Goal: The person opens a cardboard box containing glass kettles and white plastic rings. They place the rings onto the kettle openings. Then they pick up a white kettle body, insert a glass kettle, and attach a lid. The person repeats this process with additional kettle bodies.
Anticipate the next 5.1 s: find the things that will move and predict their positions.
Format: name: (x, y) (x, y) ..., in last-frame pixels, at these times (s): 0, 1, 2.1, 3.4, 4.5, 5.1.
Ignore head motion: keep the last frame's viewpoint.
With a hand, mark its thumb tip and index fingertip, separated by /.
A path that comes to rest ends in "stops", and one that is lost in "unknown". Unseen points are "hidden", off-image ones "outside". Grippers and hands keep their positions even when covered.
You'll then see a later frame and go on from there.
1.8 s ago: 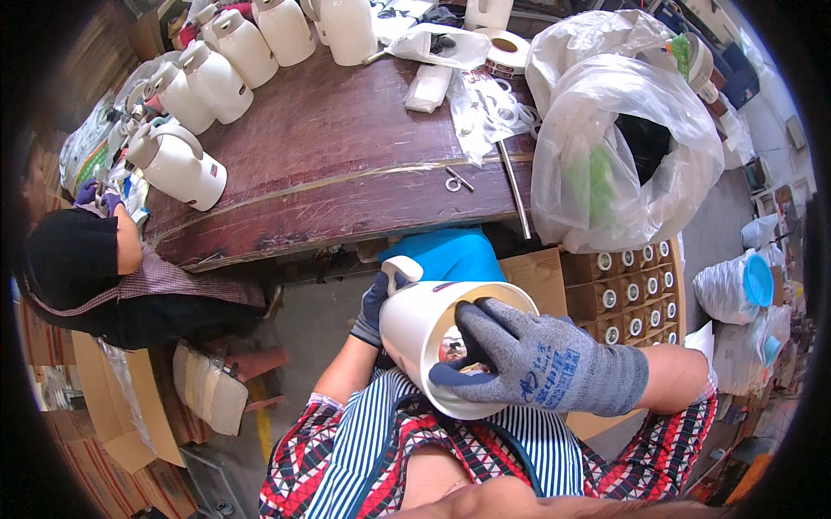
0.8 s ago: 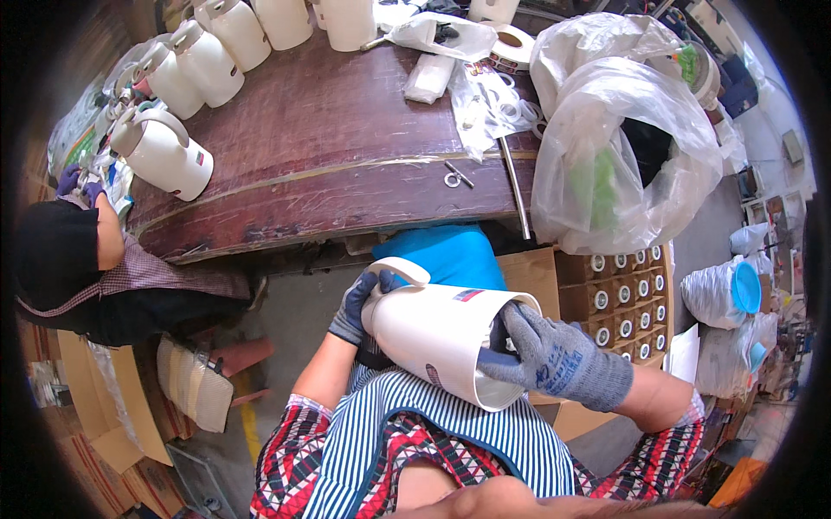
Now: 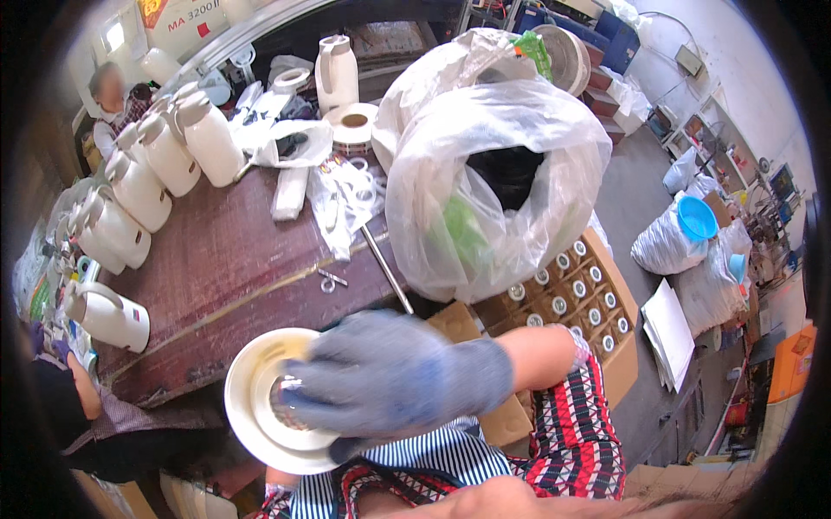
white kettle body: (283, 396) (366, 425) (372, 404) (299, 383) (289, 376) (333, 367)
silvered glass liner: (291, 400) (378, 439) (403, 408) (317, 349) hidden hidden
black round base cap: hidden (323, 337) (310, 332) (271, 295) (373, 332) (437, 324)
left hand: (303, 371)/(319, 361) (324, 353)/(330, 336) (312, 366)/(322, 352) (240, 410)/(249, 400) (211, 389)/(207, 374) (244, 400)/(236, 388)
right hand: (345, 387)/(314, 359) (327, 309)/(304, 288) (330, 344)/(310, 320) (273, 314)/(262, 281) (362, 348)/(345, 280) (411, 328)/(399, 290)

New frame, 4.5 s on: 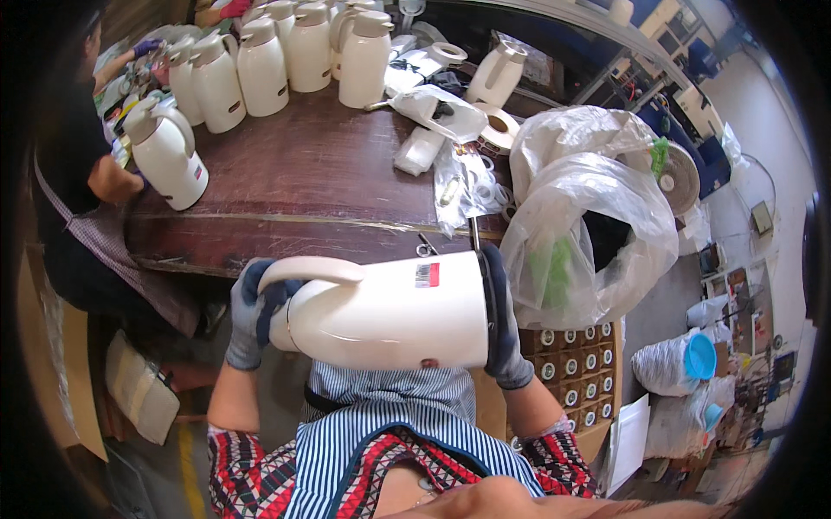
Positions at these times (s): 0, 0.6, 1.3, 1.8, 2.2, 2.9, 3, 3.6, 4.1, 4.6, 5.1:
white kettle body: (387, 314) (426, 324) (442, 331) (423, 324) (384, 332) (377, 338) (371, 338) (346, 321) (340, 321) (343, 323) (337, 340)
black round base cap: (491, 309) (512, 327) (519, 328) (485, 330) (456, 330) (444, 324) (433, 318) (401, 303) (395, 307) (401, 314) (395, 329)
small metal ring key: (426, 247) (426, 247) (426, 247) (426, 247) (426, 247) (426, 247) (426, 247) (421, 253) (402, 283) (409, 281) (414, 287)
left hand: (278, 288)/(273, 271) (332, 318)/(319, 301) (361, 353)/(352, 334) (362, 357)/(373, 331) (307, 296)/(307, 287) (301, 326)/(295, 320) (292, 324)/(287, 319) (277, 308)/(275, 303) (281, 296)/(284, 293) (282, 296)/(283, 291) (295, 301)/(300, 304)
right hand: (481, 318)/(480, 254) (494, 321)/(491, 285) (482, 337)/(489, 294) (498, 317)/(473, 299) (471, 350)/(465, 291) (435, 298)/(422, 273) (418, 273)/(417, 255) (421, 260)/(429, 245) (415, 290)/(408, 279) (407, 300)/(408, 291) (415, 309)/(409, 297)

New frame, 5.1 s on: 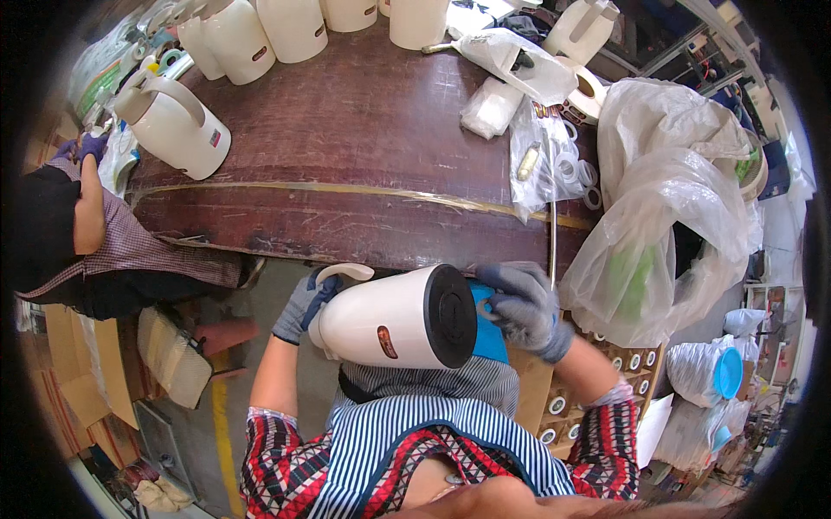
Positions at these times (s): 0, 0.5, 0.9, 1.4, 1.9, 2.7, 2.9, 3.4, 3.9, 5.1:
white kettle body: (384, 320) (400, 321) (401, 313) (411, 307) (332, 266) (251, 145) (243, 131) stops
black round base cap: (451, 315) (474, 322) (470, 315) hidden hidden hidden hidden hidden hidden hidden
small metal ring key: (486, 306) (490, 308) (493, 310) (510, 302) (511, 272) (512, 223) stops
white kettle body: (292, 26) (292, 26) (292, 26) (292, 26) (292, 26) (299, 17) (282, 26) (414, 199) (438, 287) (446, 325)
silvered glass liner: hidden hidden hidden hidden hidden hidden hidden hidden (548, 404) (540, 352)
left hand: (341, 277)/(347, 277) (327, 282)/(324, 279) (331, 276)/(329, 272) (329, 292)/(321, 280) (244, 268)/(246, 247) outside outside (319, 149)/(323, 129) (365, 262)/(343, 226) (428, 296)/(423, 246)
right hand: (481, 325)/(477, 314) (484, 288)/(472, 275) (487, 319)/(488, 307) (490, 313)/(490, 316) (463, 262)/(454, 251) (528, 230)/(525, 239) (513, 236)/(516, 243) (555, 373)/(575, 358) (538, 405)/(551, 389) (571, 384)/(565, 353)

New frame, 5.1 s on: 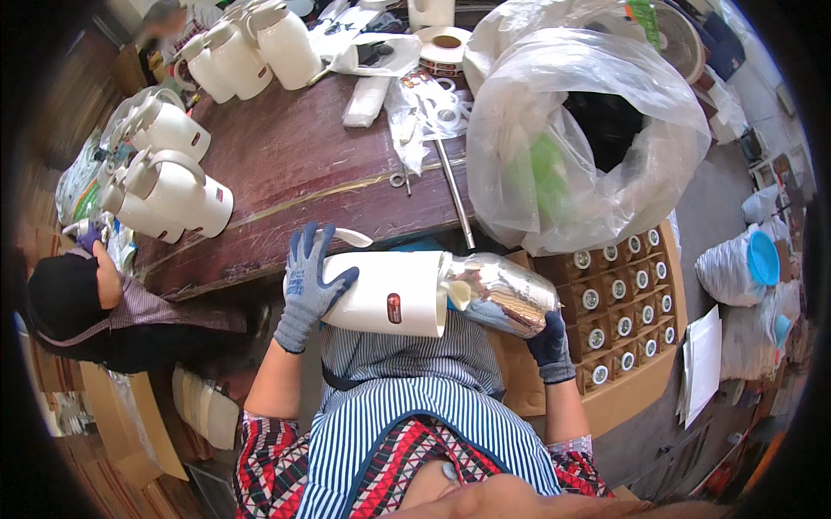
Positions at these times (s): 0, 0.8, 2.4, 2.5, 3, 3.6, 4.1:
white kettle body: (383, 293) (390, 314) (401, 317) (396, 304) (322, 311) (362, 343) (405, 353)
silvered glass liner: (500, 295) hidden hidden (453, 295) (323, 312) (362, 338) (404, 367)
black round base cap: hidden hidden hidden hidden hidden (482, 207) (367, 249)
left hand: (346, 268)/(326, 229) (318, 270)/(320, 254) (332, 283)/(337, 266) (330, 271)/(346, 260) (329, 234)/(366, 239) (367, 262)/(389, 257) (367, 260)/(385, 251)
right hand: (544, 315)/(533, 288) (472, 330)/(473, 277) (465, 331)/(466, 297) (431, 331)/(444, 262) (590, 139)/(601, 136) (513, 183)/(503, 150) (380, 270)/(355, 239)

